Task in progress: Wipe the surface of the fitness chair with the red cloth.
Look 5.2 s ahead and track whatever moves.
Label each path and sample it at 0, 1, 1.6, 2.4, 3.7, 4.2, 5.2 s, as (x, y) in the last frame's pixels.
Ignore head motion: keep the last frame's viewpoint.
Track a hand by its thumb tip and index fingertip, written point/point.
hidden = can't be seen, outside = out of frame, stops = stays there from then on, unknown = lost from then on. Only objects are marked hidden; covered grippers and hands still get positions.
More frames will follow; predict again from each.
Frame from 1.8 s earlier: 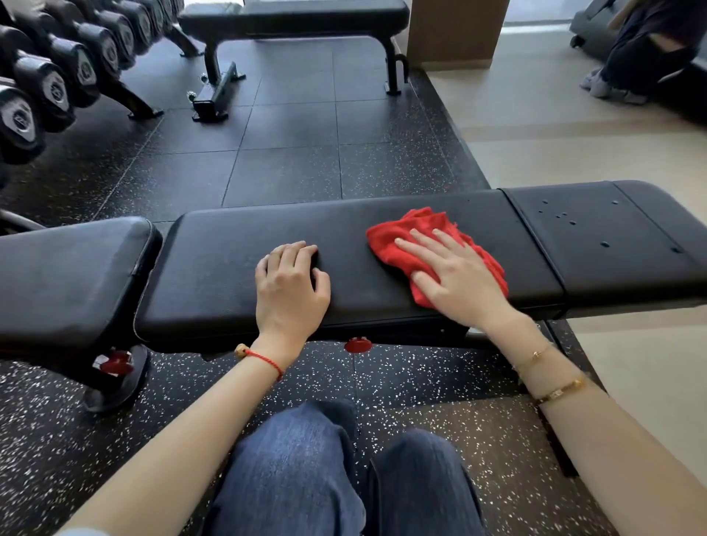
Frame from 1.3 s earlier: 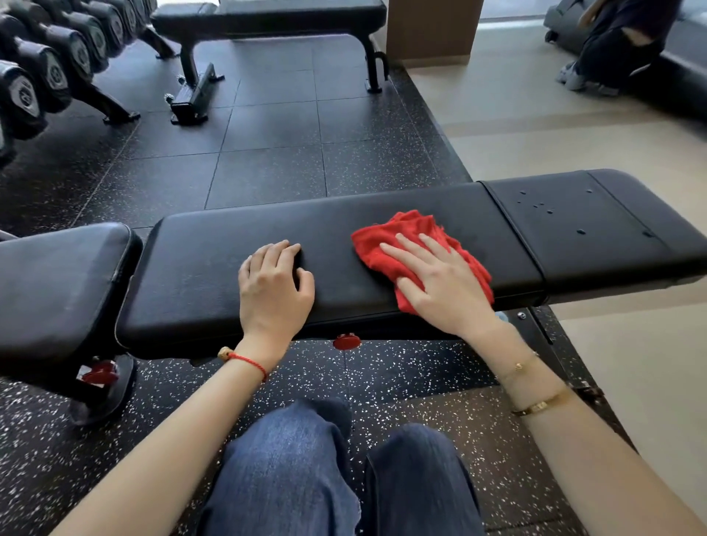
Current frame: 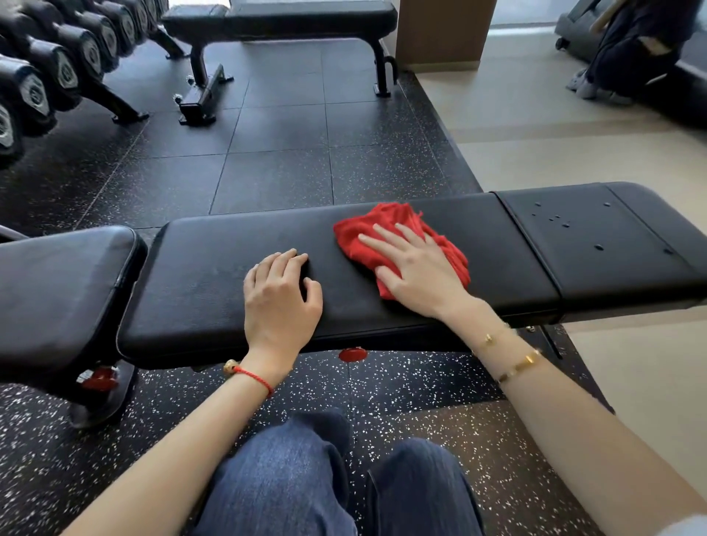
red cloth: (398, 245) (459, 262) (451, 271) (434, 256) (407, 267) (434, 232) (436, 265)
left hand: (303, 282)/(300, 260) (303, 283)/(299, 261) (302, 282)/(299, 261) (303, 283)/(299, 261) (309, 295)/(309, 272) stops
right hand: (379, 269)/(362, 237) (437, 284)/(425, 248) (432, 296)/(417, 258) (416, 277)/(401, 243) (389, 295)/(370, 260) (405, 247)/(397, 217) (421, 291)/(401, 255)

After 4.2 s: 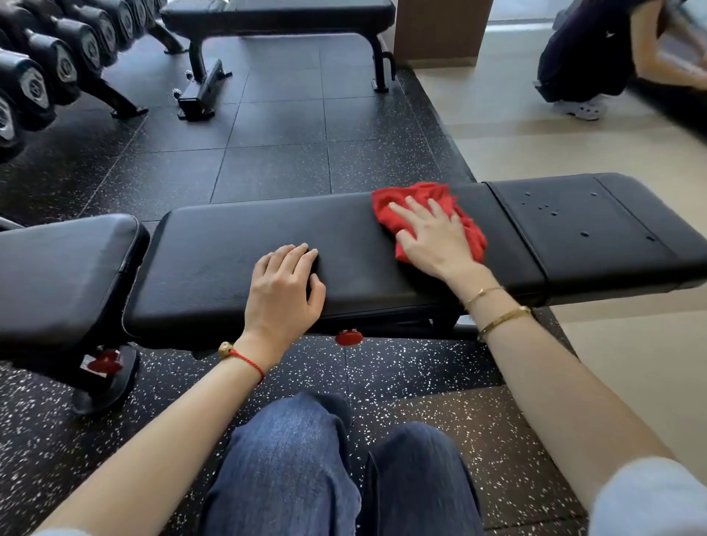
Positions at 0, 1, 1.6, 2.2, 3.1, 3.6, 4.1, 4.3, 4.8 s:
red cloth: (426, 219) (428, 250) (391, 224) (433, 206) (382, 248) (434, 226) (471, 236) (451, 214) (435, 243)
right hand: (398, 233)/(391, 205) (413, 274)/(395, 240) (372, 245)/(356, 217) (408, 214)/(400, 191) (365, 272)/(344, 241) (404, 240)/(396, 212) (450, 246)/(438, 218) (427, 222)/(418, 199) (415, 260)/(401, 231)

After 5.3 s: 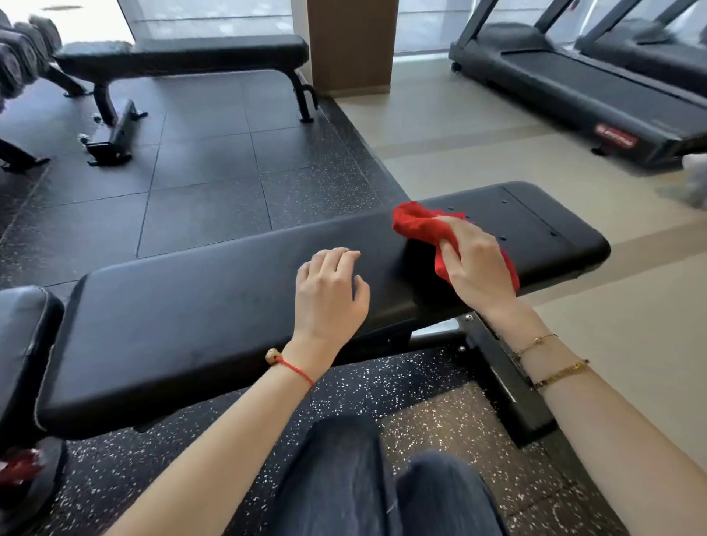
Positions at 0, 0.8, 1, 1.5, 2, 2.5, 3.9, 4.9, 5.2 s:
red cloth: (447, 238) (444, 227) (458, 243) (473, 223) (470, 213) (494, 203) (481, 212) (554, 225) (512, 244)
left hand: (351, 282)/(352, 259) (385, 285)/(378, 268) (383, 285)/(378, 269) (428, 267)/(414, 255) (427, 268)/(417, 253) (423, 269)/(412, 257) (426, 273)/(413, 257) stops
right hand: (447, 241)/(433, 221) (424, 238)/(416, 217) (450, 261)/(432, 239) (461, 245)/(443, 222) (456, 227)/(438, 207) (479, 213)/(465, 193) (465, 230)/(447, 209) (537, 231)/(525, 210) (502, 271)/(479, 245)

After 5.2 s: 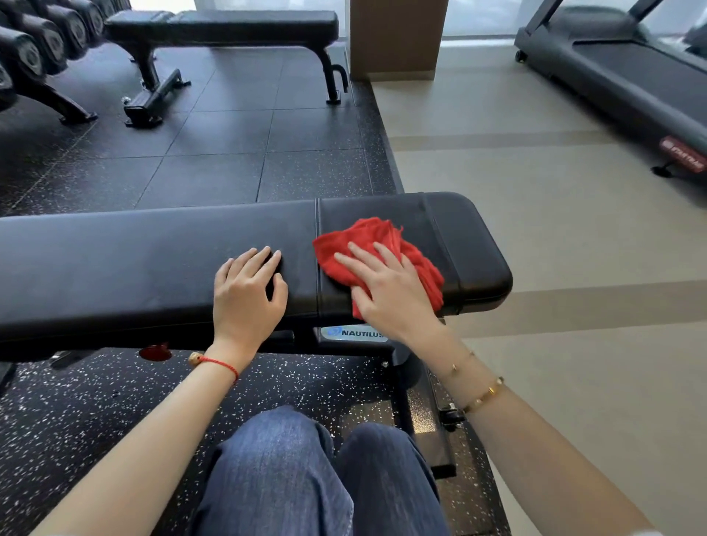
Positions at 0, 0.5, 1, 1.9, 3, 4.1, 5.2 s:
red cloth: (377, 261) (411, 219) (425, 237) (384, 209) (365, 243) (454, 252) (415, 251)
right hand: (356, 288)/(340, 255) (383, 232)/(374, 207) (403, 251)/(393, 222) (358, 218)/(351, 196) (346, 267)/(329, 239) (434, 265)/(425, 235) (389, 271)/(386, 236)

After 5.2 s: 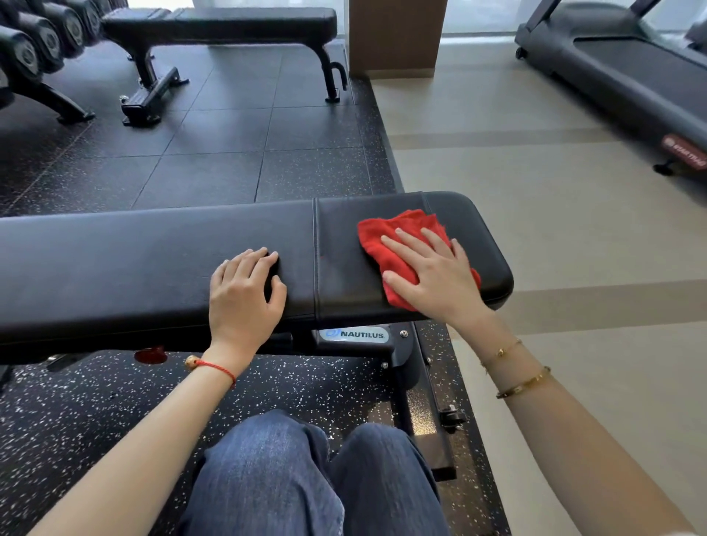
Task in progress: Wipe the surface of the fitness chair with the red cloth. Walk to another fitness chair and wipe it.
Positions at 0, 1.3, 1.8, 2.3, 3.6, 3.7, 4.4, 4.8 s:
red cloth: (414, 252) (379, 222) (417, 221) (390, 257) (401, 231) (407, 212) hidden hidden
left hand: (272, 278)/(269, 259) (272, 276)/(270, 259) (273, 276)/(271, 260) (273, 278)/(271, 259) (271, 249)/(275, 230) (269, 220)/(275, 204) unknown
right hand: (388, 273)/(385, 237) (352, 234)/(348, 210) (392, 229)/(391, 203) (372, 275)/(362, 243) (387, 241)/(376, 220) (389, 223)/(378, 200) unknown

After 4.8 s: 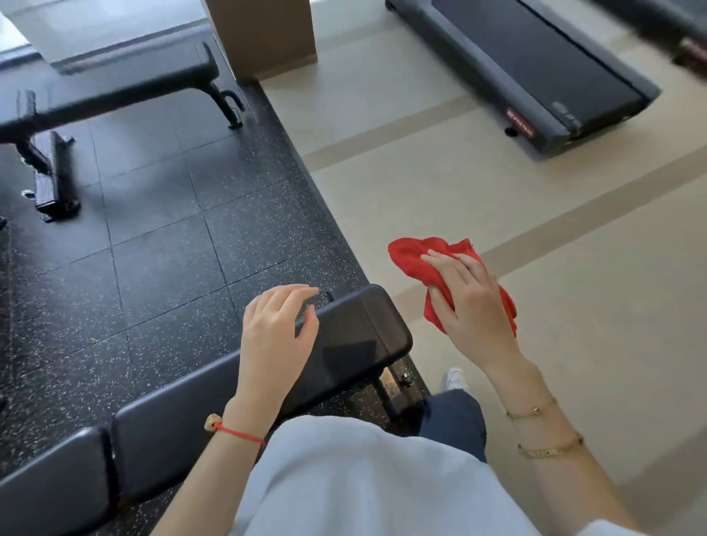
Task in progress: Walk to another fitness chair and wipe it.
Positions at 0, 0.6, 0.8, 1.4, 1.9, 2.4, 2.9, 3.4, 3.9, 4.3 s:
red cloth: (451, 279) (565, 161) (572, 140) (464, 71) (362, 9) outside outside outside outside outside
left hand: (305, 311)/(312, 295) (467, 192)/(465, 179) (483, 173)/(481, 161) (397, 110)/(394, 102) (304, 49)/(301, 42) outside outside outside outside outside
right hand: (435, 286)/(428, 257) (555, 172)/(540, 152) (563, 151)/(546, 134) (460, 78)/(446, 67) (360, 16)/(347, 7) outside outside outside outside outside

